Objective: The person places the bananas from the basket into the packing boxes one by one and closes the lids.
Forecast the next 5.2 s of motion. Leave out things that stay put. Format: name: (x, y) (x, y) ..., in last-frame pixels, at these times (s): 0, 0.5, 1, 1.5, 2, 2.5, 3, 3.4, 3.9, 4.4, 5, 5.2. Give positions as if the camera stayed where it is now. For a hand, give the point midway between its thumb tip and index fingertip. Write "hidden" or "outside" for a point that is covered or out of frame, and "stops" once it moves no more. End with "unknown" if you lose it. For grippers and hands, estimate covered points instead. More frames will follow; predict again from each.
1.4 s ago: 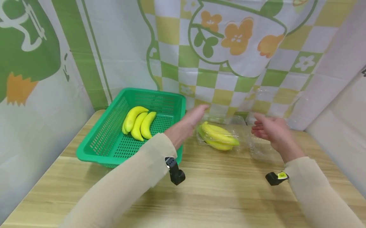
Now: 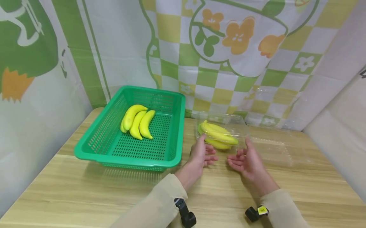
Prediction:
left hand: (205, 140) (201, 142) (200, 144) (200, 144) (201, 142) (202, 142) (208, 141) (211, 136) (215, 127) (211, 128) (166, 124) (149, 123)
right hand: (235, 145) (237, 145) (238, 146) (238, 146) (238, 146) (237, 145) (238, 144) (239, 137) (235, 128) (231, 128) (226, 129) (225, 129)

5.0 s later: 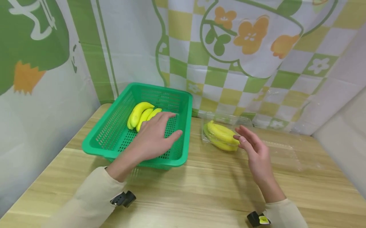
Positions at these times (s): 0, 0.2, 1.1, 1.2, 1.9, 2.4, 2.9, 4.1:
left hand: (173, 122) (156, 121) (114, 112) stops
right hand: (234, 130) (233, 131) (233, 131) (233, 131) (231, 130) (221, 116) (207, 99) unknown

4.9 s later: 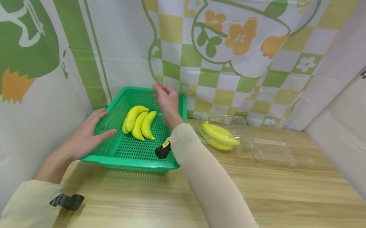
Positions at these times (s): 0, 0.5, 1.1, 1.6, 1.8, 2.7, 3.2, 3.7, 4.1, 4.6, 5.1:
yellow banana: (146, 125) (146, 125) (146, 125) (146, 125) (146, 125) (146, 125) (147, 122) (149, 113) (148, 100) (146, 93) (147, 90)
right hand: (151, 85) (149, 94) (147, 105) (146, 113) (145, 118) (145, 128) (149, 121) (148, 112) (148, 100) (147, 95) (149, 92)

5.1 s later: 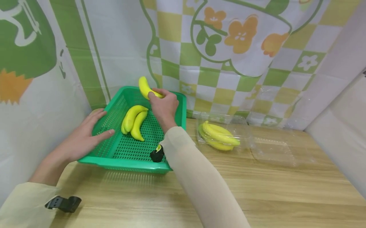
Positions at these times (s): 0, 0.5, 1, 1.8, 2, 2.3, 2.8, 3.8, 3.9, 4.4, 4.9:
yellow banana: (146, 90) (146, 90) (146, 89) (149, 88) (154, 87) (162, 87) (183, 87) (230, 103) (233, 104) (250, 112) (266, 122)
right hand: (147, 92) (147, 92) (147, 91) (151, 89) (155, 89) (163, 90) (183, 92) (229, 107) (233, 109) (249, 116) (265, 126)

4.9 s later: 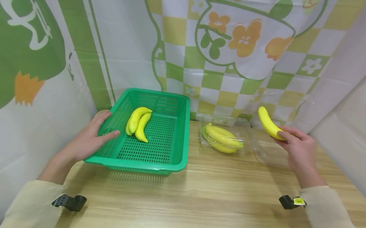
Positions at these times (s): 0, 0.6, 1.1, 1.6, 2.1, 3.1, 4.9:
yellow banana: (269, 125) (276, 135) (275, 140) (272, 142) (269, 144) (269, 154) (269, 156)
right hand: (269, 128) (275, 138) (273, 142) (270, 143) (269, 146) (267, 145) (271, 121)

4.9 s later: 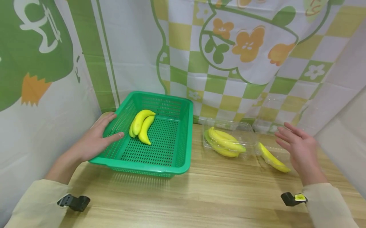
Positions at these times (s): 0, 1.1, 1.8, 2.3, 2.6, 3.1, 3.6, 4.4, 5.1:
right hand: (274, 126) (246, 106) (217, 95) (201, 91) (193, 89) (178, 85) (167, 83) (152, 91) (148, 101)

